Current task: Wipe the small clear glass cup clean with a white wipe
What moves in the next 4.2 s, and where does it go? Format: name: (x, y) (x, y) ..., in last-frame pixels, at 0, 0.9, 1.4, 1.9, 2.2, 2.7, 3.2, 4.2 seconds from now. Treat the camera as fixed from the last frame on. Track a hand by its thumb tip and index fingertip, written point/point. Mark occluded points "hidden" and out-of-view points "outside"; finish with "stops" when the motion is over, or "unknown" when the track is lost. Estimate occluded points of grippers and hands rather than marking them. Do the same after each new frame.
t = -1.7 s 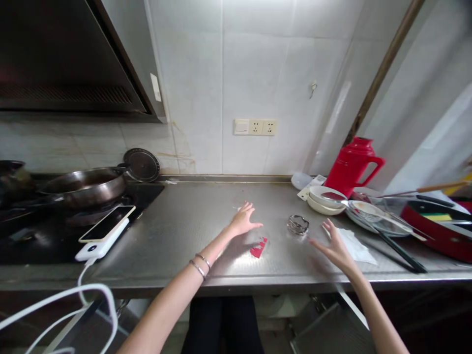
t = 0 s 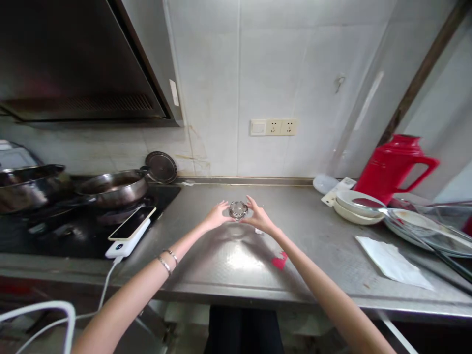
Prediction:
small clear glass cup: (237, 210) (199, 223) stops
small folded white wipe: (259, 231) (259, 231) (259, 231) (259, 231) (259, 231) (259, 231) (251, 222) (200, 232)
left hand: (234, 220)/(233, 206) (194, 233)/(193, 220) (197, 224)/(188, 209) (242, 219)/(234, 210) (244, 220)/(236, 210) (244, 218)/(238, 211) (249, 223)/(250, 226) (196, 236)/(186, 225)
right hand: (240, 223)/(246, 195) (199, 235)/(205, 209) (221, 221)/(220, 208) (266, 214)/(264, 205) (262, 216)/(261, 207) (262, 217)/(256, 208) (257, 210)/(256, 204) (206, 227)/(205, 226)

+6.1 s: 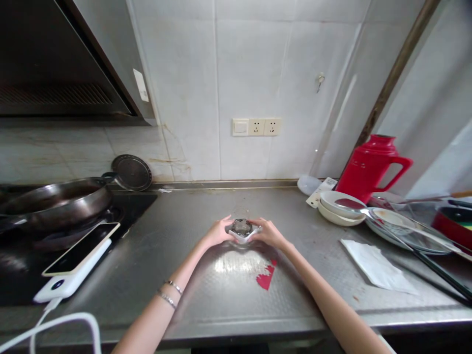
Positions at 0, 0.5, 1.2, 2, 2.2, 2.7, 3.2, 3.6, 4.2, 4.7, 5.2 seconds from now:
small folded white wipe: (243, 239) (242, 242) (242, 242) (241, 220) (243, 222) (246, 224) (244, 217) (240, 233) stops
left hand: (238, 243)/(241, 224) (237, 246)/(241, 228) (237, 247)/(239, 229) (239, 226)/(236, 213) (244, 228)/(241, 221) (242, 226)/(245, 230) (239, 226)/(236, 213) (244, 249)/(233, 218) (243, 247)/(239, 225) stops
right hand: (248, 240)/(246, 222) (247, 243)/(244, 224) (248, 244)/(245, 226) (253, 221)/(255, 224) (253, 222)/(254, 224) (251, 223)/(248, 214) (249, 220)/(246, 218) (248, 236)/(242, 237) (252, 244)/(234, 240) (254, 244)/(241, 242) (251, 243)/(241, 238)

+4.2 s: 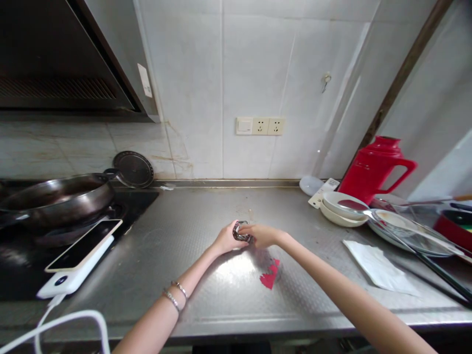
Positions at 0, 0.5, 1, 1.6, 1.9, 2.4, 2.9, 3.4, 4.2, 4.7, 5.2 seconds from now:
small clear glass cup: (241, 231) (242, 232) (242, 232) (242, 232) (241, 232) (241, 232) (241, 232) (241, 231) (243, 224) (242, 220) (240, 219)
left hand: (247, 246)/(243, 224) (247, 246)/(243, 224) (247, 247)/(243, 225) (247, 246)/(243, 225) (246, 246)/(243, 226) (247, 246)/(242, 226) (247, 246)/(243, 225) (243, 243)/(245, 223) (243, 210)/(250, 214) (240, 209)/(245, 209) (231, 206)/(240, 208)
right hand: (256, 243)/(238, 239) (258, 244)/(245, 241) (256, 242)/(245, 237) (257, 241)/(244, 237) (253, 243)/(242, 242) (254, 241)/(245, 237) (253, 245)/(246, 241) (249, 244)/(250, 239) (255, 230)/(247, 228) (258, 235)/(244, 227) (239, 232)/(234, 228)

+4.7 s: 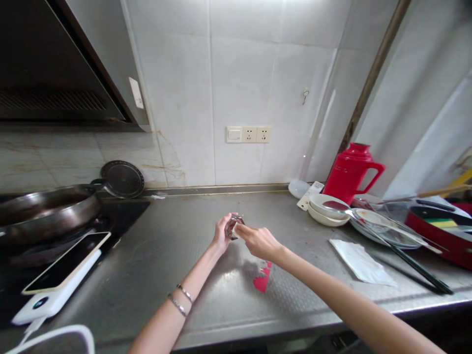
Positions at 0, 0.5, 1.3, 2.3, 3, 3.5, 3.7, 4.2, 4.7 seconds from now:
small clear glass cup: (234, 225) (231, 224) (229, 230) (225, 228) (224, 224) (226, 225) (228, 223) (227, 236) (228, 228)
left hand: (231, 214)/(236, 215) (222, 212)/(231, 214) (230, 215)/(236, 221) (219, 210)/(235, 210) (221, 213)/(229, 214) (217, 214)/(228, 218) (220, 215)/(231, 215) (229, 217)/(240, 228) (224, 216)/(230, 218)
right hand: (250, 239)/(236, 232) (231, 237)/(226, 233) (243, 230)/(240, 234) (235, 236)/(232, 238) (242, 231)/(231, 230) (224, 238)/(222, 232) (231, 236)/(226, 229) (237, 244)/(240, 244) (237, 243)/(230, 239)

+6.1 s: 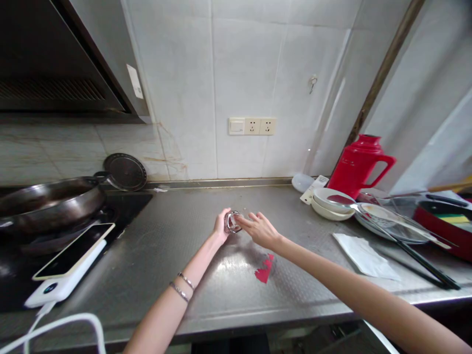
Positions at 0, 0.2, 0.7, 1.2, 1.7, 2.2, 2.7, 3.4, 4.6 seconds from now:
small folded white wipe: (235, 221) (233, 226) (233, 222) (235, 223) (227, 223) (233, 225) (237, 231) (228, 222) (233, 223)
right hand: (250, 229)/(236, 224) (243, 238)/(232, 229) (237, 230)/(234, 228) (243, 226)/(246, 229) (235, 233)/(227, 229) (237, 232)/(235, 230) (244, 233)/(247, 237) (230, 229)/(225, 226) (231, 230)/(227, 226)

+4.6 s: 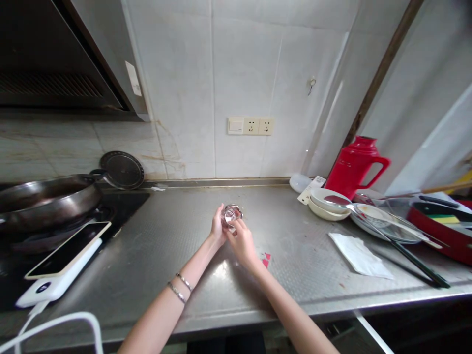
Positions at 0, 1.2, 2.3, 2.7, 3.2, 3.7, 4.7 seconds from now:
right hand: (229, 229)/(224, 225) (228, 231)/(222, 226) (234, 236)/(224, 229) (230, 228)/(227, 229) (244, 226)/(239, 229) (227, 236)/(220, 229) (246, 228)/(238, 227)

